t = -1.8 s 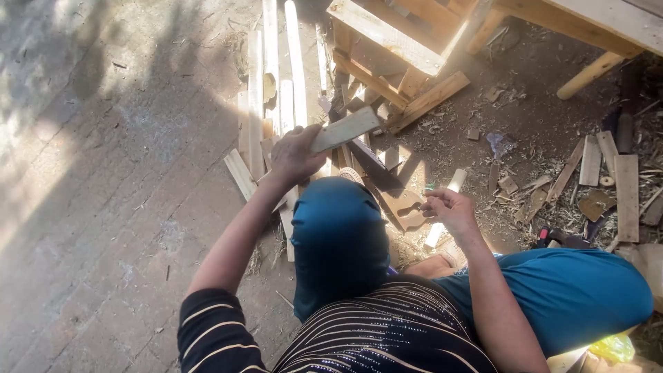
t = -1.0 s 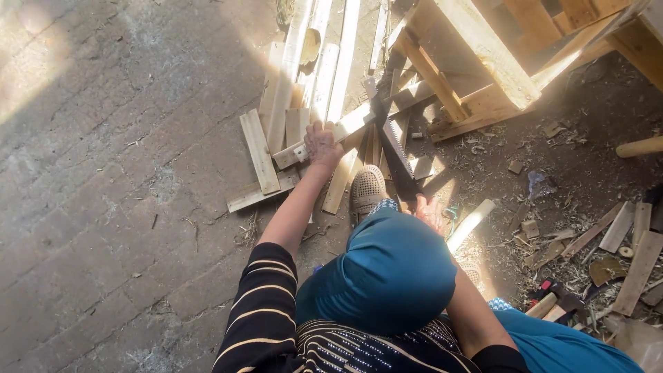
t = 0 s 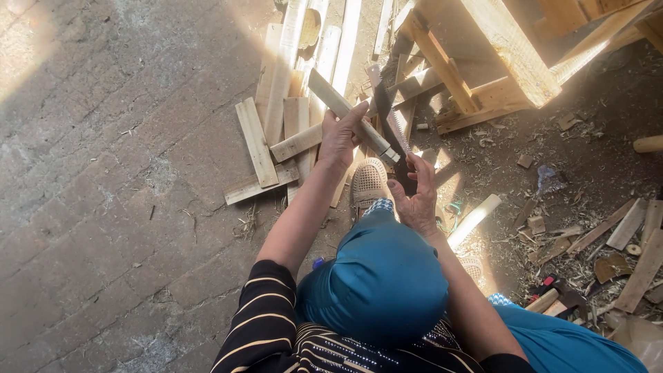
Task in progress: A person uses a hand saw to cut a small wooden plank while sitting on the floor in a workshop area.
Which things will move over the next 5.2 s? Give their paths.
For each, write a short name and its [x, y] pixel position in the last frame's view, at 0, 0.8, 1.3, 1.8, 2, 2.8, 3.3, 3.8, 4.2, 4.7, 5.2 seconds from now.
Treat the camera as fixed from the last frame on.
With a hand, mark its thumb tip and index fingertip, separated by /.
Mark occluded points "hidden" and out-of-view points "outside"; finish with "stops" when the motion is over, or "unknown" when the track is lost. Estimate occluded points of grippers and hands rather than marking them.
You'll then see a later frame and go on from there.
small notched wooden plank: [353, 116] [393, 165] [393, 177] [392, 179] [392, 180] [391, 181] [325, 125] [321, 125] [324, 122] [327, 117] [329, 117]
left hand: [366, 103]/[349, 107] [394, 181]/[389, 146] [396, 173]/[400, 190] [393, 160]/[405, 184] [396, 162]/[406, 186] [390, 169]/[391, 188] [342, 131]/[328, 112] [338, 129]/[327, 110] [338, 124]/[327, 105] [342, 121]/[333, 101] [341, 122]/[334, 103]
right hand: [387, 180]/[409, 152] [450, 151]/[432, 162] [472, 145]/[445, 130] [433, 156]/[436, 138] [425, 160]/[441, 131] [429, 155]/[445, 128] [405, 213]/[426, 201] [397, 226]/[416, 199] [410, 226]/[418, 191] [397, 219]/[405, 196] [423, 222]/[426, 195]

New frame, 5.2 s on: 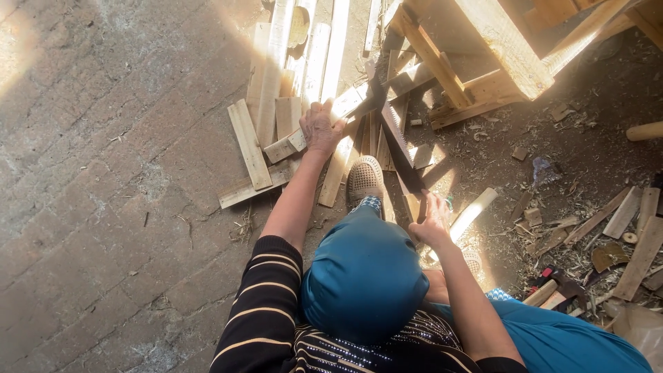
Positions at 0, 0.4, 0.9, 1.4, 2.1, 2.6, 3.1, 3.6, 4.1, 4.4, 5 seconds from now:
small notched wooden plank: [329, 117] [330, 119] [330, 120] [337, 115] [337, 117] [341, 120] [341, 117] [340, 111] [342, 108] stops
hand saw with wooden handle: [403, 155] [402, 154] [403, 154] [404, 146] [391, 156] [396, 165] [398, 168] [398, 166] [404, 167] [399, 143] [406, 153]
left hand: [342, 122]/[334, 103] [344, 125]/[337, 108] [347, 125]/[338, 109] [354, 116]/[349, 105] [351, 123]/[344, 100] [353, 125]/[348, 104] [352, 122]/[349, 106] [348, 117]/[347, 101] [346, 114]/[347, 102] [349, 107]/[347, 93] [347, 80]/[353, 88]
right hand: [426, 219]/[429, 193] [414, 228]/[419, 205] [413, 228]/[421, 206] [417, 220]/[428, 208] [425, 221]/[421, 192] [423, 231]/[421, 200] [421, 234]/[421, 204] [424, 234]/[419, 200] [426, 233]/[421, 200] [428, 217]/[424, 185] [430, 223]/[429, 189]

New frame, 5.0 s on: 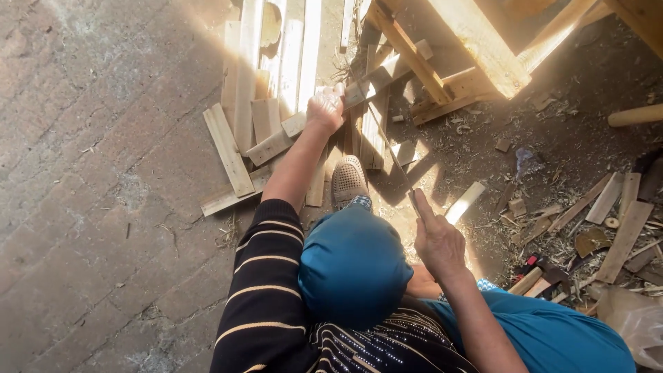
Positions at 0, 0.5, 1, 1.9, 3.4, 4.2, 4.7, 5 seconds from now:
small notched wooden plank: [327, 109] [325, 110] [325, 109] [314, 112] [452, 264] [450, 265] [451, 261] [444, 253]
hand saw with wooden handle: [393, 154] [373, 122] [392, 146] [393, 170] [437, 238] stops
left hand: [329, 85]/[336, 92] [335, 113]/[335, 101] [334, 107]/[332, 94] [332, 110]/[329, 106] [509, 282]/[474, 276] [509, 293]/[479, 279] [466, 285]/[476, 267] [461, 256]/[483, 245]
right hand: [421, 221]/[417, 188] [399, 184]/[394, 156] [428, 211]/[426, 182] [410, 235]/[413, 206] [545, 261]/[509, 238] [534, 255]/[502, 246] [531, 258]/[500, 256] [530, 251]/[501, 263]

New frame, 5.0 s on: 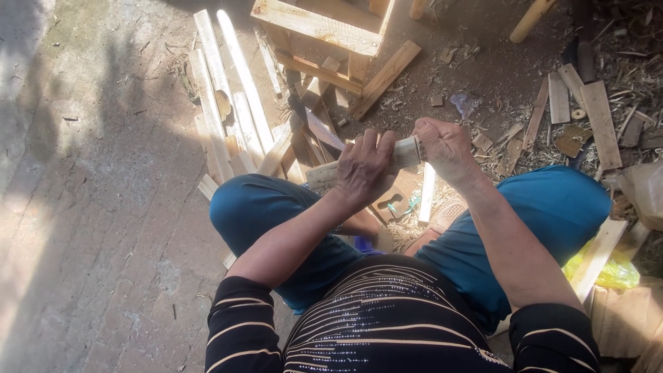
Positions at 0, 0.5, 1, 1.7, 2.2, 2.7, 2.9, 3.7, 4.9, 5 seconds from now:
small notched wooden plank: [368, 164] [372, 165] [360, 213] [370, 229] [370, 236] [380, 230] [383, 227] [178, 95] [277, 142] [278, 144]
left hand: [389, 162]/[389, 141] [390, 166]/[394, 144] [378, 223]/[389, 198] [397, 203]/[390, 244] [409, 224]/[391, 244] [411, 234]/[392, 229] [408, 229]/[390, 228] [206, 129]/[166, 89] [287, 138]/[283, 129] [286, 137]/[283, 130]
right hand: [418, 121]/[413, 146] [423, 125]/[412, 147] [416, 180]/[398, 184] [402, 200]/[398, 180] [404, 185]/[396, 202] [407, 171]/[396, 201] [404, 168]/[396, 199] [374, 202]/[380, 188] [380, 201]/[384, 196] [380, 196]/[387, 192]

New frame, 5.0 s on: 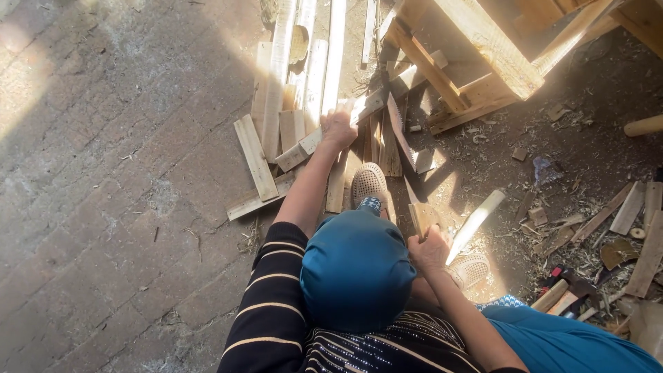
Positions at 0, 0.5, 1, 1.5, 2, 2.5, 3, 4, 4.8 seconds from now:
small notched wooden plank: [340, 124] [340, 122] [339, 120] [337, 119] [336, 122] [337, 123] [342, 124] [341, 124] [332, 146]
hand saw with wooden handle: [406, 168] [406, 155] [392, 154] [398, 148] [396, 164] [402, 166] [399, 161] [396, 154] [392, 176]
left hand: [354, 124]/[353, 111] [358, 121]/[349, 107] [353, 121]/[349, 105] [348, 116]/[346, 102] [346, 117]/[346, 108] [350, 126]/[349, 105] [357, 120]/[355, 110] [356, 131]/[351, 112] [361, 155]/[350, 148]
right hand: [415, 236]/[425, 237] [420, 228]/[437, 224] [414, 222]/[419, 199] [429, 212]/[427, 187] [413, 222]/[415, 193] [430, 230]/[435, 203] [424, 226]/[425, 203] [417, 215]/[418, 190] [425, 241]/[432, 215]

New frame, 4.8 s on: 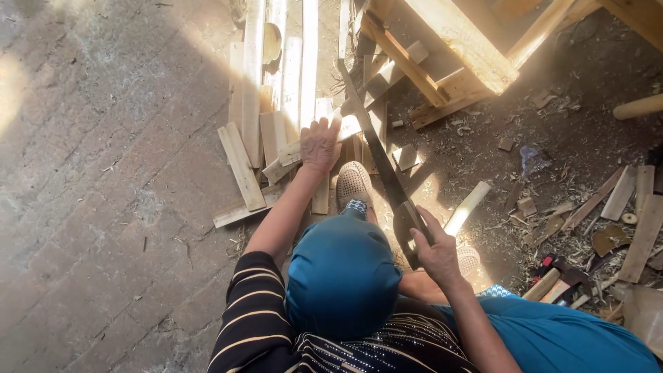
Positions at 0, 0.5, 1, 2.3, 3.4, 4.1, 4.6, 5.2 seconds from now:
small notched wooden plank: [321, 140] [350, 177] [410, 163] [453, 256] [448, 237] [447, 240] [449, 246] [441, 245]
hand saw with wooden handle: [383, 166] [401, 168] [387, 166] stops
left hand: [351, 147]/[340, 140] [362, 159]/[363, 175] [446, 151]/[428, 163] [477, 246]/[469, 247] [470, 237]/[468, 233] [471, 229]/[468, 229] [472, 229]/[471, 228] [463, 228]/[469, 226]
right hand: [419, 227]/[424, 201] [421, 231]/[427, 209] [411, 226]/[426, 194] [457, 258]/[461, 275] [452, 252]/[470, 258] [449, 261]/[456, 267] [453, 256]/[454, 261] [443, 245]/[437, 245]

